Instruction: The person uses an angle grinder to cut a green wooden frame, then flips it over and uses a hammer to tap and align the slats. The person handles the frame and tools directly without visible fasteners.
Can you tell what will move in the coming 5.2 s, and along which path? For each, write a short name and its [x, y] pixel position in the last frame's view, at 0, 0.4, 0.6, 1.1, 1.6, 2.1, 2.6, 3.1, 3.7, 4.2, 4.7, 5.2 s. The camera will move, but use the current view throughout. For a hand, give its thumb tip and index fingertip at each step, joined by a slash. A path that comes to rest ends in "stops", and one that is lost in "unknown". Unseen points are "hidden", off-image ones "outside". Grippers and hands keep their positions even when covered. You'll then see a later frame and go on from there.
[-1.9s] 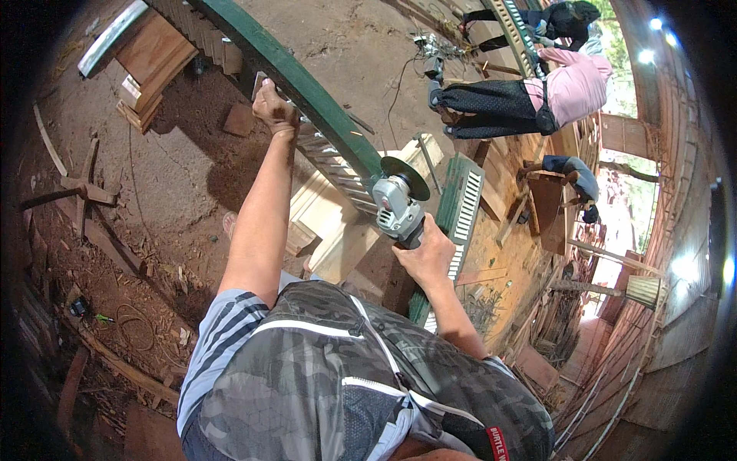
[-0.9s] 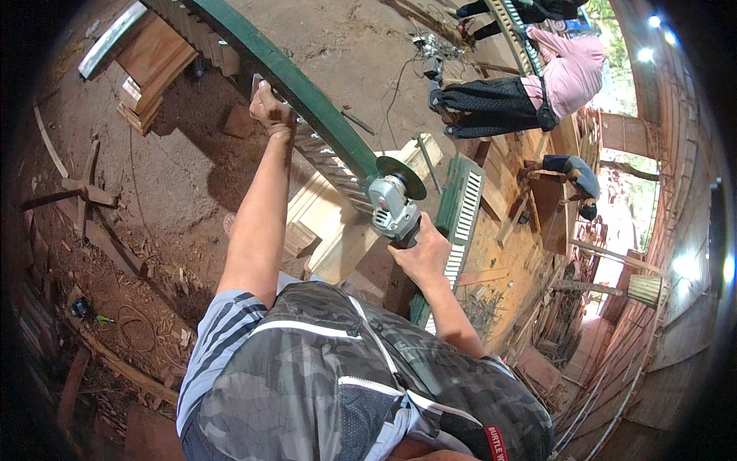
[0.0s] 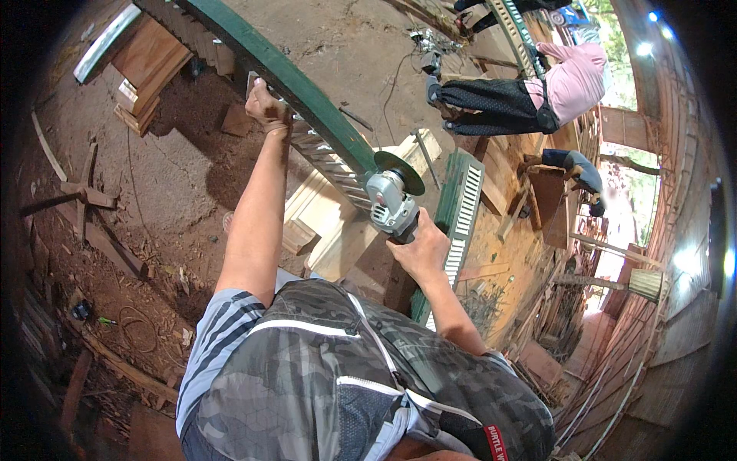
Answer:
grey angle grinder: [393, 201] [425, 207] [405, 210] [394, 206] [391, 205] [391, 202] stops
right hand: [391, 236]/[414, 209] [409, 246]/[440, 217] [397, 247]/[424, 217] [389, 242]/[413, 214] [386, 244]/[412, 211] [385, 241]/[412, 208] stops

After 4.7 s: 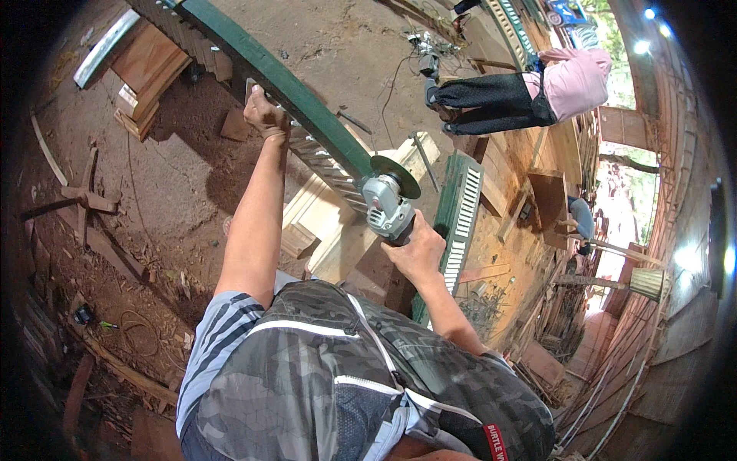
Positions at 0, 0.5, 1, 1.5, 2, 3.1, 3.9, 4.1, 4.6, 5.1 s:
grey angle grinder: [389, 203] [388, 202] [389, 202] [437, 218] [418, 223] [395, 221] [395, 215] stops
right hand: [386, 243]/[408, 213] [384, 242]/[406, 215] [385, 241]/[406, 216] [415, 253]/[433, 232] [401, 255]/[425, 232] [388, 253]/[411, 230] [386, 250]/[413, 220] stops

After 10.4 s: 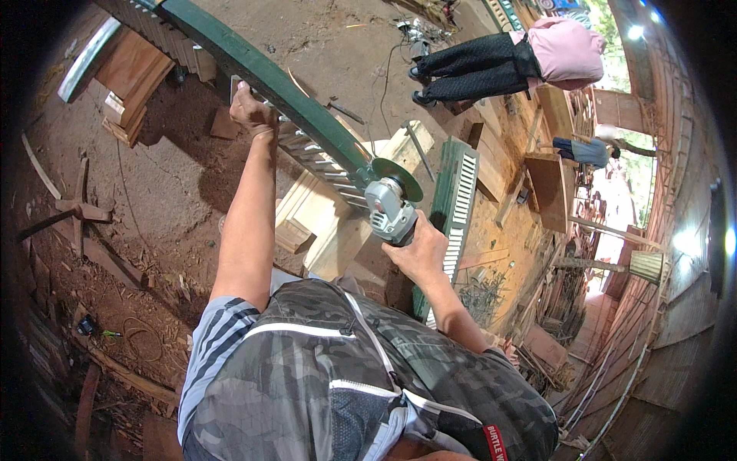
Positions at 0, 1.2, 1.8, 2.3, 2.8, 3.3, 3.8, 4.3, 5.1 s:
grey angle grinder: [391, 205] [392, 204] [391, 204] [389, 205] [390, 204] [393, 202] [394, 202] [393, 202] [410, 203]

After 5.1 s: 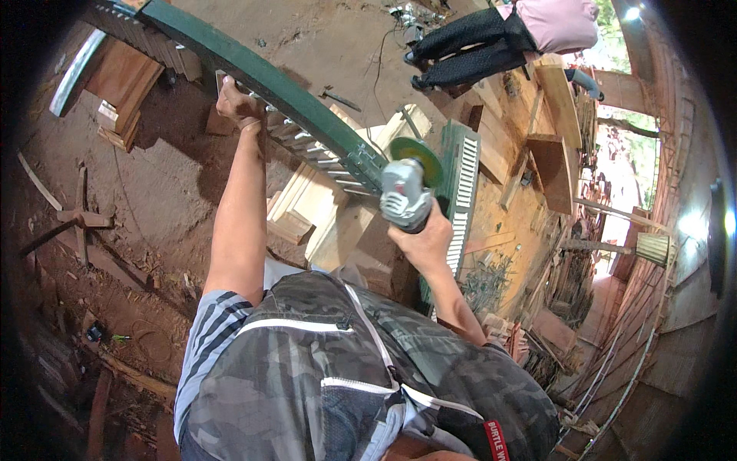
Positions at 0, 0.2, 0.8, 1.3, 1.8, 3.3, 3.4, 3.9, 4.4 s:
grey angle grinder: [408, 188] [430, 193] [390, 194] [389, 193] [386, 190] [388, 186] [388, 187] [388, 185] [410, 185]
right hand: [393, 225]/[417, 200] [410, 224]/[430, 205] [385, 232]/[407, 203] [384, 230]/[406, 203] [382, 229]/[404, 200] [383, 226]/[403, 198] [384, 225]/[403, 198] [385, 224]/[404, 197] [400, 221]/[425, 198]

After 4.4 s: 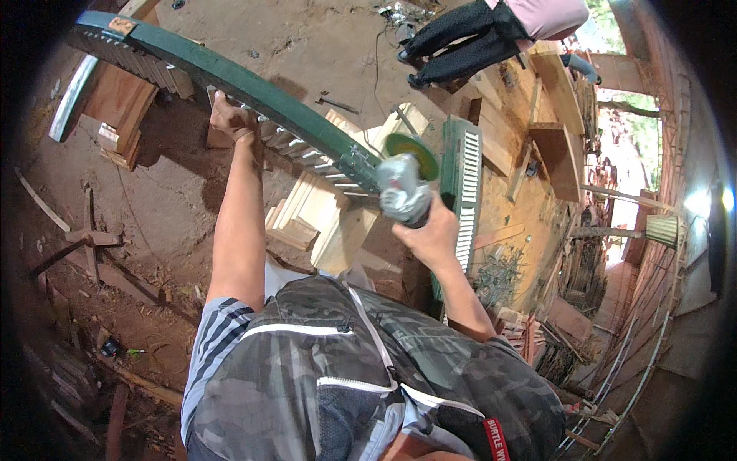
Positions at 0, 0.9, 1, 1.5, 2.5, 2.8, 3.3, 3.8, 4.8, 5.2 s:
grey angle grinder: [405, 184] [432, 152] [429, 150] [428, 149] [396, 208] [396, 205] [398, 203] [397, 201] [397, 211] [398, 204]
green slatted wooden frame: [269, 108] [255, 124] [254, 125] [264, 118] [273, 116] stops
left hand: [222, 93]/[232, 92] [193, 94]/[205, 84] [187, 97]/[200, 88] [237, 82]/[215, 85] [245, 82]/[227, 88] stops
right hand: [398, 222]/[422, 196] [413, 175]/[438, 167] [411, 174]/[436, 165] [416, 178]/[440, 163] [396, 242]/[416, 210] stops

